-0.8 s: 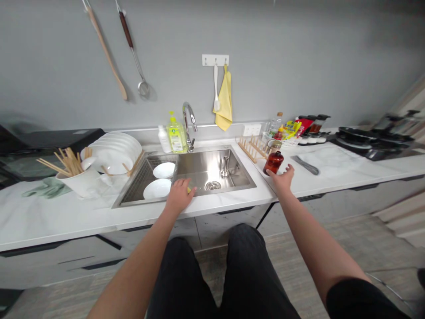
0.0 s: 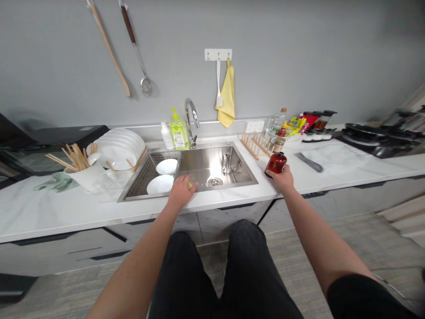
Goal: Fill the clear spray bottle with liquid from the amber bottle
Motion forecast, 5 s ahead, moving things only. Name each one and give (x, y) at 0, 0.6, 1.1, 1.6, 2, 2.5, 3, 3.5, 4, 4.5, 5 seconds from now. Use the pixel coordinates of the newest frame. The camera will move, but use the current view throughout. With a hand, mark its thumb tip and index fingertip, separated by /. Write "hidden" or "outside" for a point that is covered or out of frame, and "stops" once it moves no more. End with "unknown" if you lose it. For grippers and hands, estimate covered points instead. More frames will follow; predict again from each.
clear spray bottle: (112, 185) (112, 185) (112, 185) (93, 187) (87, 201) (216, 234) (216, 255) (219, 243) (218, 251) (217, 248) (216, 254)
white spray nozzle with tube: hidden hidden hidden (80, 177) (137, 203) (218, 240) (217, 270) (221, 262) (220, 273) (213, 268) (216, 279)
left hand: (195, 183)/(192, 176) (195, 183)/(192, 176) (189, 181)/(188, 175) (110, 191)/(76, 193) (104, 196)/(80, 200) (214, 250)/(209, 228) (217, 254)/(220, 243) (225, 247)/(212, 232) (221, 255)/(213, 223) (221, 250)/(209, 228) (223, 260)/(216, 229)
right hand: (266, 171)/(278, 168) (246, 184)/(248, 182) (214, 181)/(225, 187) (214, 176)/(225, 185) (216, 176)/(227, 184) (215, 263)/(210, 217) (215, 286)/(211, 241) (217, 270)/(215, 234) (214, 278)/(212, 237) (213, 283)/(210, 240) (214, 288)/(210, 243)

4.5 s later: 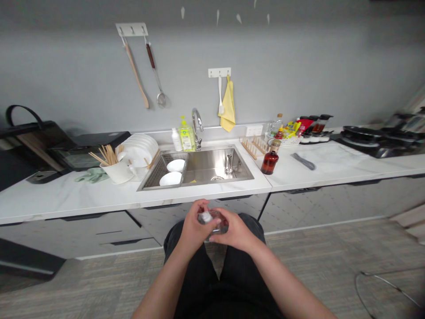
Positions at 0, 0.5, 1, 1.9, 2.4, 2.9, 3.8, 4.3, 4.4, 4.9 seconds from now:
clear spray bottle: (214, 222) (213, 227) (215, 223) (217, 222) (220, 215) (222, 206) (227, 206) (252, 198) (258, 195) (240, 184)
white spray nozzle with tube: (207, 216) (207, 221) (200, 208) (199, 207) (188, 207) (128, 192) (135, 186) stops
left hand: (216, 220)/(208, 205) (216, 224)/(212, 205) (204, 211)/(197, 196) (203, 210)/(194, 196) (192, 211)/(190, 208) (126, 194)/(122, 198) (129, 190)/(122, 189) (202, 182)/(203, 176) (204, 181)/(205, 176) (204, 182)/(203, 179)
right hand: (209, 242)/(209, 214) (210, 245)/(208, 216) (211, 238)/(212, 213) (214, 234)/(215, 212) (217, 226)/(218, 205) (219, 213)/(222, 197) (224, 214)/(226, 197) (247, 201)/(254, 191) (253, 197)/(261, 188) (238, 188)/(240, 178)

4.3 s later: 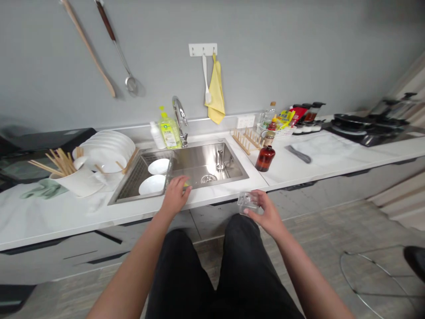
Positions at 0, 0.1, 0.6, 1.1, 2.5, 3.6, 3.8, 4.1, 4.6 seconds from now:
clear spray bottle: (249, 203) (255, 199) (234, 186) (234, 184) (234, 184) (234, 184) (237, 184) (234, 184) (215, 163)
amber bottle: (265, 159) (265, 159) (265, 159) (265, 159) (268, 196) (188, 245) (180, 229) (175, 210) (180, 167)
left hand: (190, 187)/(190, 180) (192, 185)/(193, 179) (192, 186)/(191, 182) (192, 186)/(189, 182) (195, 192)/(192, 185) (198, 258)/(188, 237) (190, 240)/(181, 226) (185, 218)/(175, 209) (190, 174)/(181, 164)
right hand: (244, 209)/(251, 194) (251, 203)/(259, 190) (233, 192)/(234, 178) (236, 192)/(239, 173) (257, 208)/(264, 194) (236, 207)/(246, 182) (234, 194)/(242, 167) (230, 193)/(232, 172) (212, 173)/(213, 157)

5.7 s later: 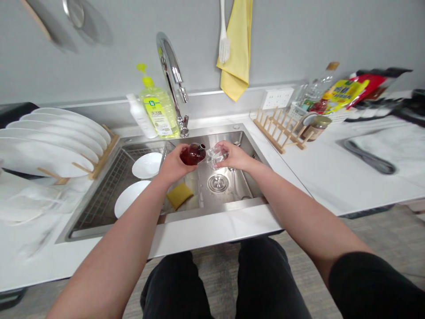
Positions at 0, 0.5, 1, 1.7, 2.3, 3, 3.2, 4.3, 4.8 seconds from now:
left hand: (198, 167)/(191, 149) (196, 167)/(193, 147) (193, 166)/(192, 146) (192, 165)/(193, 146) (191, 164)/(193, 145) stops

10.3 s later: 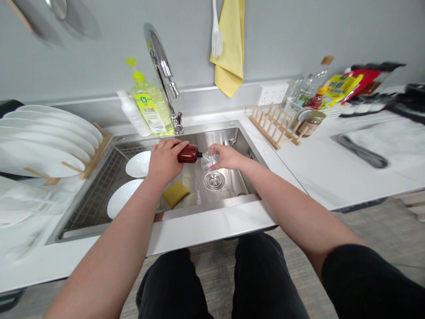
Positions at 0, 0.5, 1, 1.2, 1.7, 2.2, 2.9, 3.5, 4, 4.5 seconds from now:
clear spray bottle: (210, 159) (210, 159) (210, 159) (209, 156) (208, 154) (242, 164) (299, 181) (296, 168) (294, 173) (336, 198)
amber bottle: (187, 154) (188, 154) (187, 153) (187, 153) (184, 147) (172, 147) (172, 151) (179, 149) (203, 191) (217, 248)
left hand: (182, 159)/(189, 143) (182, 159)/(189, 142) (183, 158)/(187, 143) (185, 161)/(186, 142) (192, 160)/(183, 139) (186, 154)/(172, 140) (187, 156)/(174, 143) (191, 158)/(177, 141) (213, 199)/(195, 162) (228, 241)/(210, 201)

